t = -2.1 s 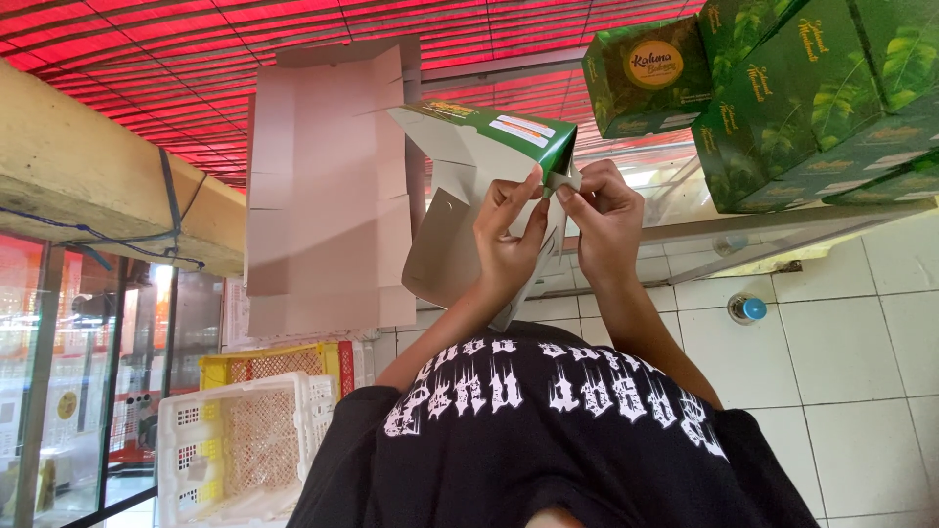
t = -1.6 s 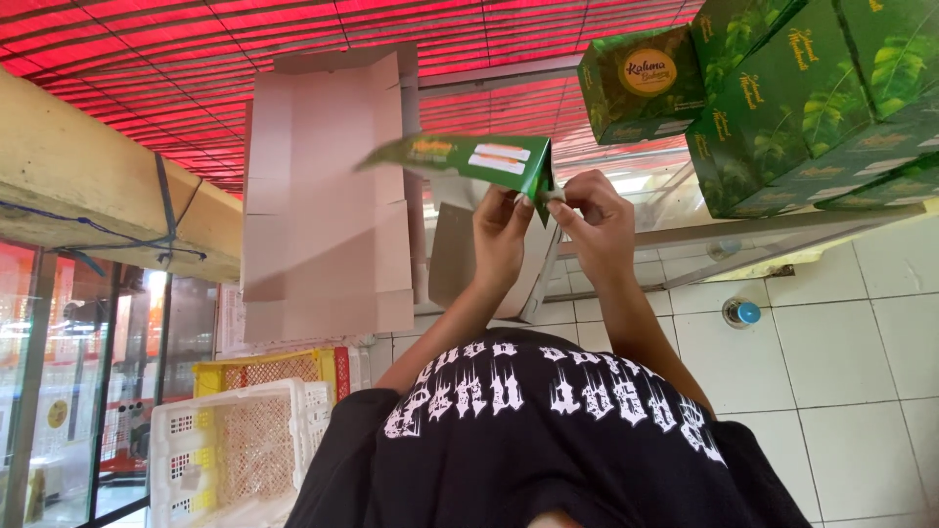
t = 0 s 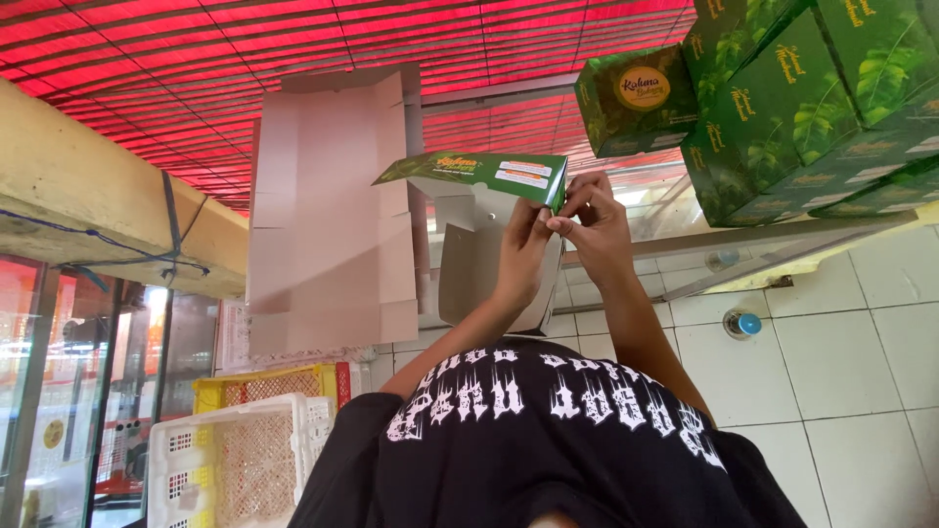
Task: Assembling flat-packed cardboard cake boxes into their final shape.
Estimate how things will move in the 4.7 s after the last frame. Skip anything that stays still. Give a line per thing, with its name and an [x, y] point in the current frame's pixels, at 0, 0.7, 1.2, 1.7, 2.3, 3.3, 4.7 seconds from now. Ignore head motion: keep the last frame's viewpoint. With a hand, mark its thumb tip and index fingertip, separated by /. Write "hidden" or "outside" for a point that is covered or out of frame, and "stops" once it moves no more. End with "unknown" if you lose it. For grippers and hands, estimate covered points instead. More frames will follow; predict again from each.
green cardboard cake box: [490, 208] [498, 208] [517, 212] [529, 207] [543, 191] [538, 191] [577, 184]
left hand: [544, 213]/[553, 210] [529, 209]/[532, 191] [453, 182]/[411, 145] [455, 194]/[456, 178] [469, 210]/[464, 196] [460, 202]/[465, 189] [502, 220]/[506, 201]
right hand: [548, 222]/[565, 219] [565, 209]/[580, 207] [607, 211]/[622, 210] [641, 182]/[650, 191] [504, 218]/[499, 220] [540, 207]/[536, 193] [531, 215]/[540, 201]

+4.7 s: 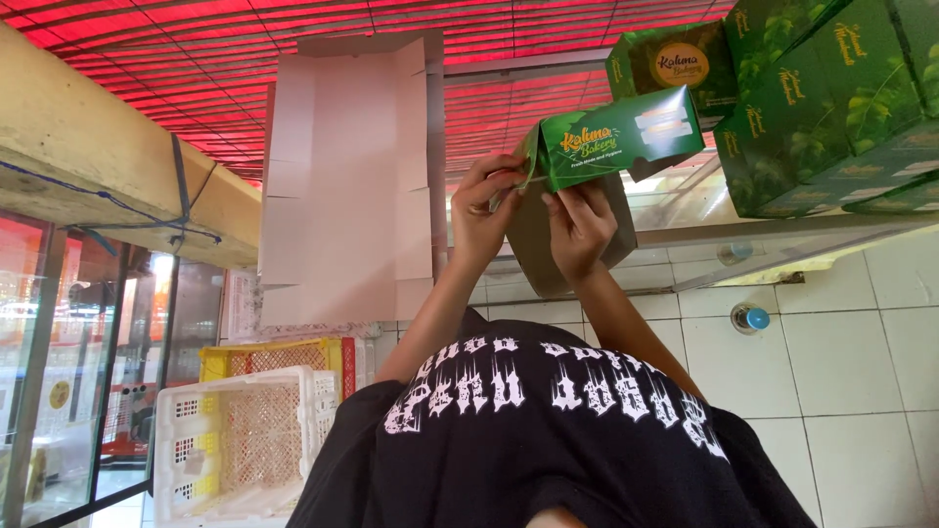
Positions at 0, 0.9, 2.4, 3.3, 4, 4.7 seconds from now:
green cardboard cake box: [599, 164] [597, 203] [600, 202] [599, 204] [606, 206] [610, 206]
left hand: [518, 198]/[524, 178] [526, 184]/[530, 170] [527, 192]/[532, 190] [529, 200]/[536, 193] [540, 212]/[533, 188] [516, 224]/[521, 195]

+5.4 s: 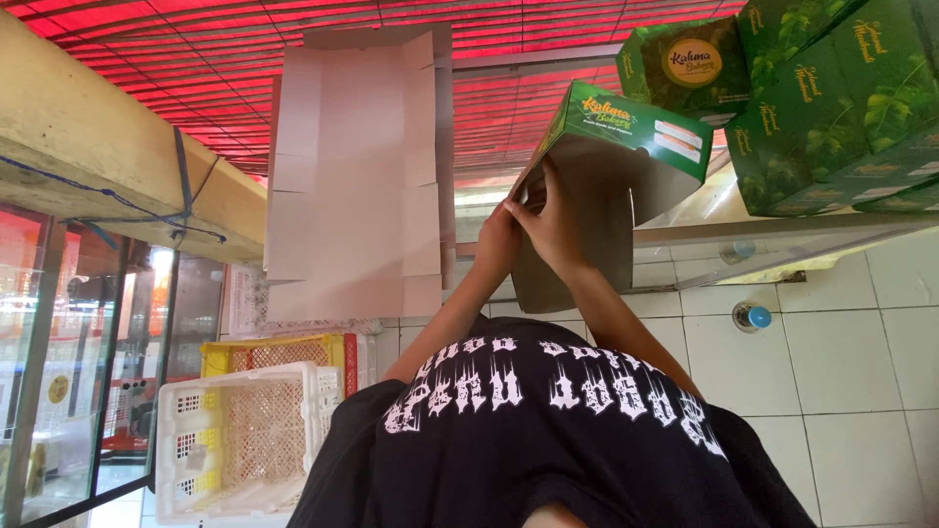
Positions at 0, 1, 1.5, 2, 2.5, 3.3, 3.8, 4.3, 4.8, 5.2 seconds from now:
green cardboard cake box: [605, 173] [616, 179] [597, 182] [592, 180] [585, 183] [586, 187] [590, 187] [581, 182] [589, 185] [578, 182]
left hand: [516, 212]/[522, 196] [512, 207]/[501, 207] [512, 212]/[518, 222] [506, 208]/[514, 212] [503, 207]/[510, 214] [504, 203]/[511, 205] [495, 203]/[504, 206] [501, 201]/[508, 205] [498, 195]/[502, 195] [500, 198]/[503, 197]
right hand: [509, 204]/[542, 154] [569, 166]/[570, 150] [535, 210]/[536, 186] [518, 228]/[528, 211] [516, 229]/[523, 205] [521, 216]/[524, 201] [518, 212]/[517, 202] [516, 206]/[515, 191] stops

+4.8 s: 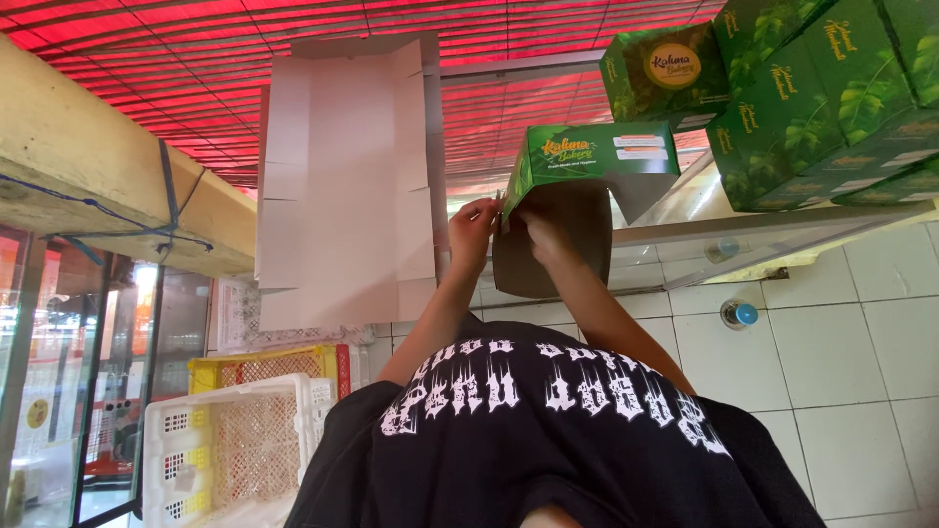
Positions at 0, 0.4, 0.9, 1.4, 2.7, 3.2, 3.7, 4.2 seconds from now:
green cardboard cake box: [581, 191] [571, 188] [563, 180] [567, 183] [565, 177] [558, 174] [549, 170] [546, 176]
left hand: [492, 203]/[496, 202] [494, 205]/[497, 204] [500, 208]/[500, 202] [497, 208]/[499, 201] [491, 219]/[487, 186] [502, 215]/[488, 177] [484, 187]/[489, 169] [482, 192]/[488, 177]
right hand: [516, 206]/[510, 202] [510, 207]/[506, 199] [507, 202]/[507, 195] [509, 201]/[505, 198] [633, 203]/[631, 195] [600, 188]/[610, 175] [582, 184]/[591, 163] [571, 193]/[574, 166]

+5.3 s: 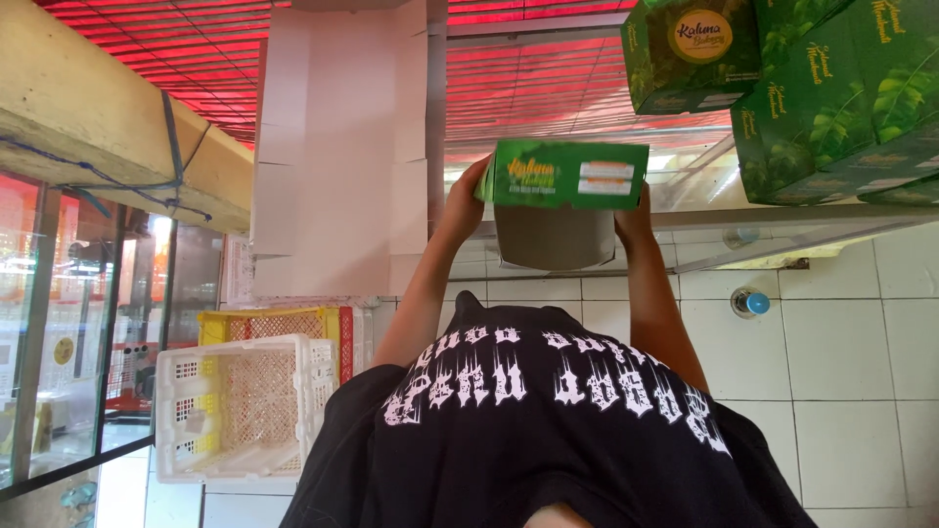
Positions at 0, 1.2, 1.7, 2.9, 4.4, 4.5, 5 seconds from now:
green cardboard cake box: [562, 191] [554, 198] [555, 177] [565, 171] stops
left hand: [487, 183]/[496, 153] [492, 178]/[497, 137] [475, 148]/[470, 136] [505, 155]/[484, 150] [530, 191]/[501, 158] stops
right hand: [607, 176]/[603, 160] [602, 179]/[602, 166] [629, 165]/[638, 135] [633, 166]/[626, 143] [623, 190]/[631, 158] stops

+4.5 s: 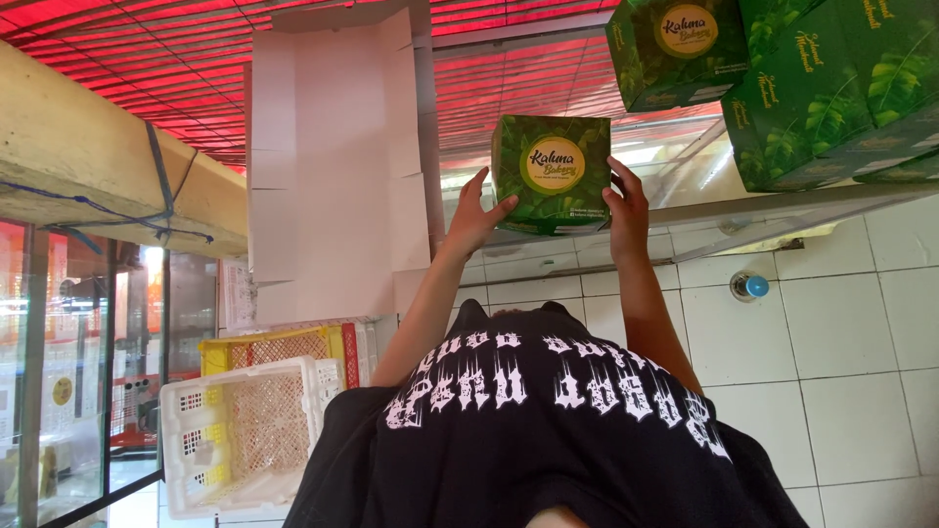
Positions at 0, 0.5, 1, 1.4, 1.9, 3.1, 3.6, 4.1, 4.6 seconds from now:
left hand: [515, 200]/[484, 167] [514, 203]/[483, 166] [565, 190]/[561, 150] [584, 186]/[589, 144] [535, 143]/[531, 116] [520, 132]/[514, 132] [513, 129]/[514, 135] [504, 123]/[512, 131] [495, 166]/[479, 152]
right hand: [605, 191]/[612, 159] [604, 193]/[611, 159] [602, 194]/[609, 158] [594, 190]/[613, 160] [593, 180]/[610, 154] [583, 128]/[580, 127] [577, 128]/[571, 131] [581, 122]/[572, 130] [583, 172]/[603, 148]

